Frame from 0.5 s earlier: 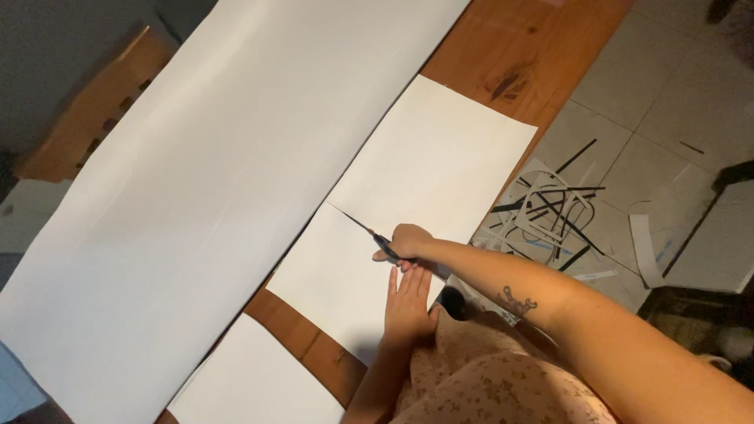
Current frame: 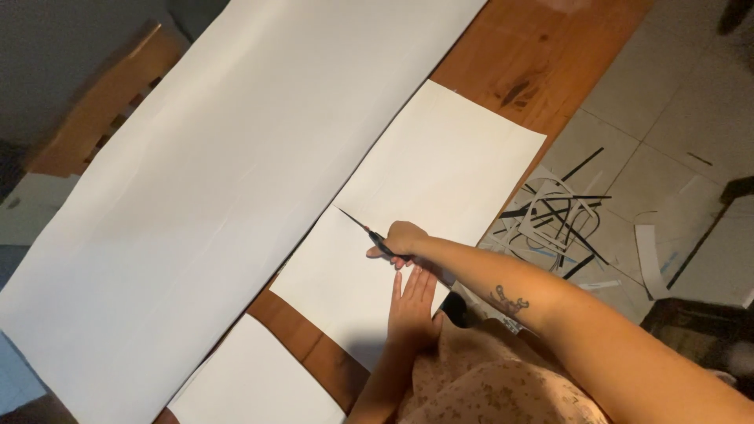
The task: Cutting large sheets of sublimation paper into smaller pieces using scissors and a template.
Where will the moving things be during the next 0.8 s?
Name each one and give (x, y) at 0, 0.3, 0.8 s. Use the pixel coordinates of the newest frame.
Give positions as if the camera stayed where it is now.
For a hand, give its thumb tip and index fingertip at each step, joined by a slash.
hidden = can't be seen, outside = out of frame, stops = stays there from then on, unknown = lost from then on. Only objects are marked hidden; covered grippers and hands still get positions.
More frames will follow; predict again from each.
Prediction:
black-handled scissors: (372, 236) (367, 232) (359, 227)
right hand: (367, 257)/(388, 260) (360, 254)/(382, 254) (351, 245)/(376, 244)

